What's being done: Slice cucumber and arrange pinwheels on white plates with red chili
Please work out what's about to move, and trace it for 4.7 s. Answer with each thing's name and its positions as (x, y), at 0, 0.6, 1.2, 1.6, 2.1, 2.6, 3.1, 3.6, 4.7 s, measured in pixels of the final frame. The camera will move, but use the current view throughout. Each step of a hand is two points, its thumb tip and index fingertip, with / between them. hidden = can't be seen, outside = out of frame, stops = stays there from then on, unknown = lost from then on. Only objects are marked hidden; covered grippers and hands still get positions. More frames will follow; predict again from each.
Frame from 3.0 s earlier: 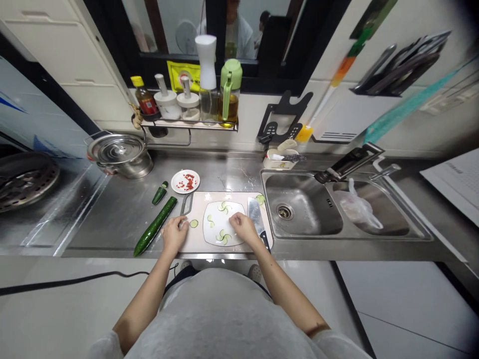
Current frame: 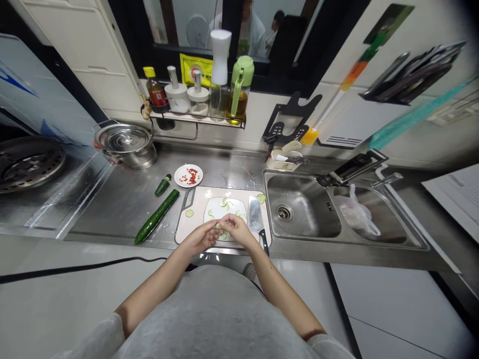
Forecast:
thin cucumber half-slice: (218, 226) (214, 221) (211, 217) (211, 216) (211, 214) stops
left hand: (217, 220)/(221, 224) (218, 223)/(216, 213) (209, 218)/(209, 216) (207, 215)/(208, 214) (206, 215)/(208, 215) (208, 213)/(208, 213) (210, 214)/(208, 214) (207, 213)/(205, 214) (203, 223)/(203, 218)
right hand: (220, 222)/(221, 224) (221, 222)/(221, 222) (216, 216)/(216, 217) (214, 213)/(214, 214) (214, 212)/(214, 213) (217, 210)/(218, 212) (218, 213)/(219, 214) (219, 211)/(220, 214) (246, 226)/(247, 223)

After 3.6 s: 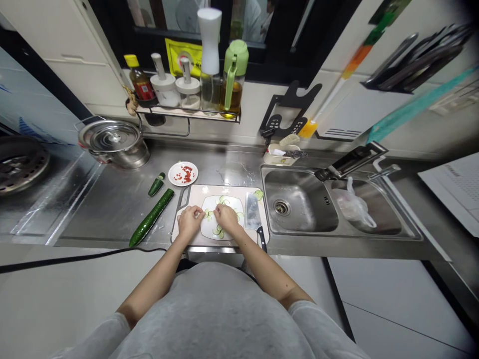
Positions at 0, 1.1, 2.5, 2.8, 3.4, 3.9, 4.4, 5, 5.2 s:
small red chili piece: hidden hidden hidden hidden hidden hidden (183, 165) (187, 177) (195, 188)
left hand: (203, 213)/(201, 213) (199, 223)/(199, 218) (189, 215)/(191, 212) (186, 216)/(189, 213) (179, 216)/(182, 214) (180, 216)/(182, 214) (181, 214)/(183, 213) (184, 191)/(184, 188) (197, 191)/(196, 190)
right hand: (216, 210)/(216, 212) (243, 224)/(245, 221) (209, 182)/(208, 182) (189, 174)/(187, 176) (190, 170)/(190, 171) (189, 173)/(187, 173) (186, 167)/(188, 168) (188, 178)/(193, 182) (196, 188)/(200, 191)

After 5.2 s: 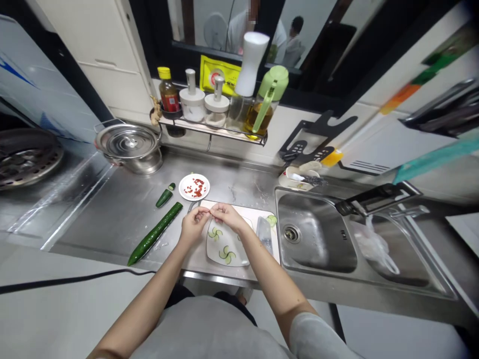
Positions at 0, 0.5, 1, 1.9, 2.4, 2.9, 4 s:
small red chili piece: (210, 211) (234, 216) (234, 221) stops
left hand: (209, 213)/(208, 211) (217, 214)/(218, 211) (227, 218)/(227, 216) (229, 219)/(229, 219) (229, 218)/(228, 218) (196, 198)/(195, 198) (194, 187)/(196, 187)
right hand: (209, 210)/(212, 213) (235, 215)/(235, 217) (235, 220)/(234, 222) (235, 220)/(235, 220) (238, 218)/(237, 219) (251, 229)/(248, 231) (251, 232)/(248, 236)

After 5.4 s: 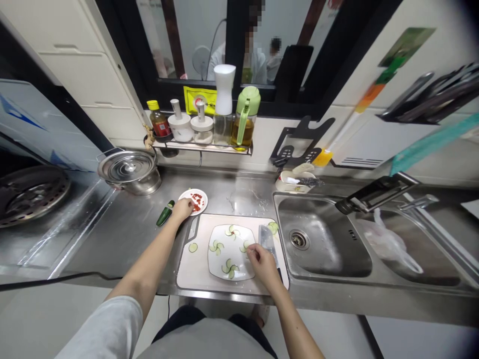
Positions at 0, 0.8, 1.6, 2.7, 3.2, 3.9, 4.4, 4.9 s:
small red chili piece: hidden hidden (187, 204) (246, 238) (247, 248) stops
left hand: (193, 207)/(194, 206) (192, 207)/(189, 204) (190, 202)/(188, 202) (246, 238)/(246, 231) (241, 246)/(240, 242) stops
right hand: (249, 249)/(247, 253) (245, 251)/(244, 255) (246, 252)/(244, 256) (250, 240)/(248, 243) (251, 250)/(249, 251) (248, 248)/(248, 249) (248, 248)/(248, 249) (255, 247)/(251, 245)

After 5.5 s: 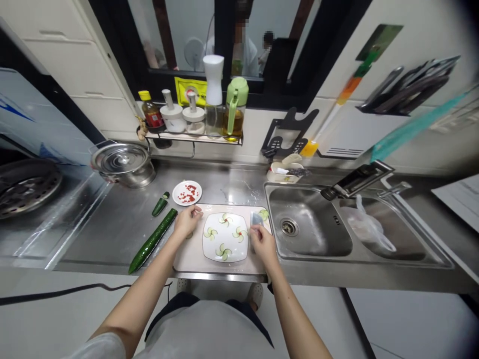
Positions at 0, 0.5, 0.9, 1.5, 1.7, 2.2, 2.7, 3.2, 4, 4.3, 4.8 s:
small red chili piece: hidden hidden hidden (188, 188) (204, 198) (226, 224) (224, 231) (223, 242) (221, 250) stops
left hand: (200, 213)/(199, 211) (179, 196)/(181, 196) (186, 192)/(188, 192) (192, 189)/(190, 190) (206, 197)/(203, 198) (226, 225)/(223, 223) (223, 231)/(222, 230) (221, 242)/(221, 242) (219, 250)/(219, 249) stops
right hand: (253, 231)/(250, 229) (246, 230)/(244, 229) (247, 230)/(246, 230) (246, 231)/(244, 232) (239, 228)/(239, 230) (227, 225)/(227, 227) (226, 234)/(228, 234) (227, 244)/(226, 245) (225, 250)/(225, 253) stops

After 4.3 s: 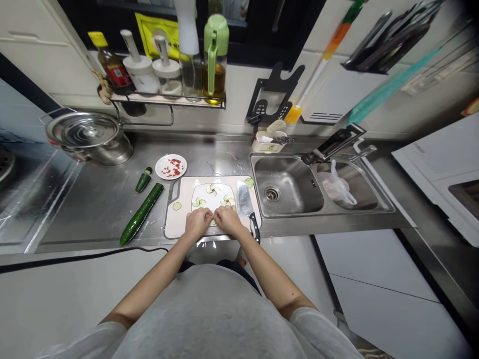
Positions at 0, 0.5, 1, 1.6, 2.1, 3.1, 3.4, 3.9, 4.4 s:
small red chili piece: hidden hidden hidden hidden hidden (174, 163) (190, 179) (201, 205) (208, 218)
left hand: (211, 216)/(211, 217) (211, 216)/(211, 217) (208, 214)/(209, 214) (195, 193)/(196, 193) (166, 171)/(167, 171) (173, 164)/(174, 166) (188, 180)/(189, 180) (198, 206)/(200, 207) (204, 219)/(206, 220)
right hand: (215, 215)/(216, 218) (216, 214)/(216, 217) (219, 212)/(219, 215) (225, 204)/(223, 205) (230, 196)/(229, 198) (230, 195)/(228, 197) (225, 194)/(222, 196) (210, 202)/(209, 204) (210, 217)/(210, 220)

